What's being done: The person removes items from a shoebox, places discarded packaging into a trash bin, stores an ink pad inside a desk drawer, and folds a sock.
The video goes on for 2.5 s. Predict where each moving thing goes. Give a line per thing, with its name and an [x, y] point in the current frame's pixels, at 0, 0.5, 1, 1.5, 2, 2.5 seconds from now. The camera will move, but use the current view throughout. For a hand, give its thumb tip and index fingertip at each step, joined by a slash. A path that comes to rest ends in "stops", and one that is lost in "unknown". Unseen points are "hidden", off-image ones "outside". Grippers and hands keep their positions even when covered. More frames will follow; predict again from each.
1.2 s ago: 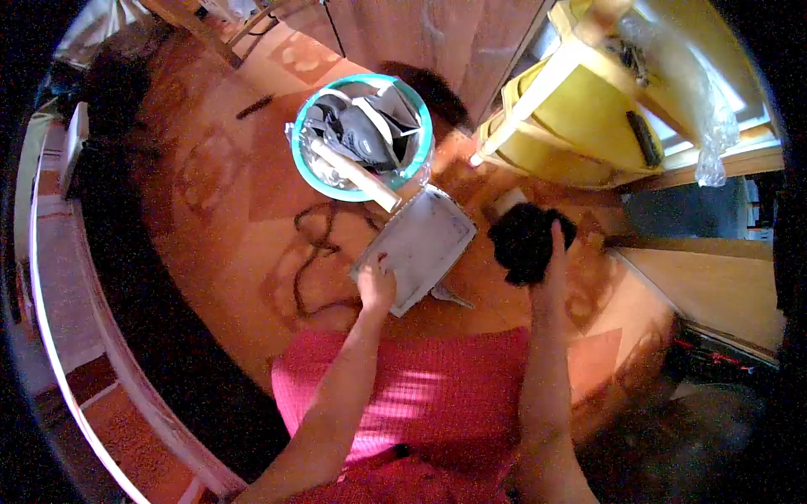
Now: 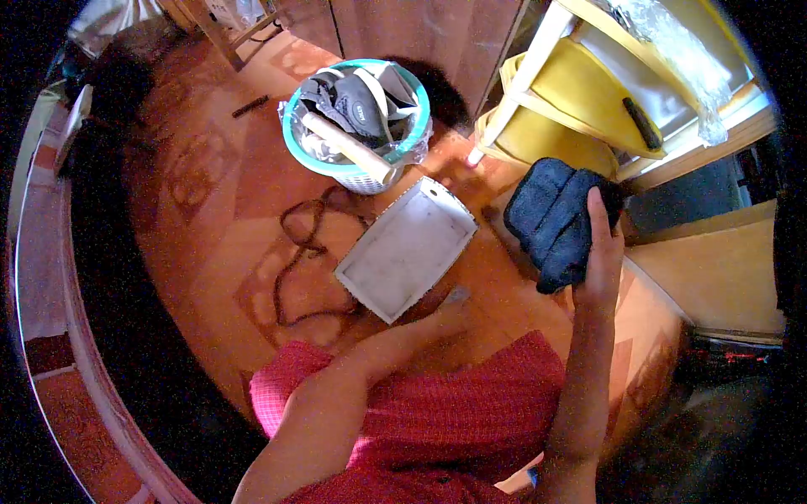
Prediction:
dark blue cloth: [556, 222] [547, 219] [486, 237] [443, 232] [366, 246] [256, 246]
dark cord: [300, 249] [300, 249] [300, 249] [306, 256] [290, 274] [180, 347]
left hand: [462, 324]/[461, 323] [459, 287]/[453, 279] [301, 248]/[302, 235] [320, 294]/[314, 269] [291, 245]/[283, 241] [245, 240]/[230, 210]
right hand: [596, 194]/[592, 188] [588, 187]/[575, 184] [518, 189]/[521, 187] [453, 192]/[477, 179] [389, 184]/[379, 197] [227, 221]/[247, 217]

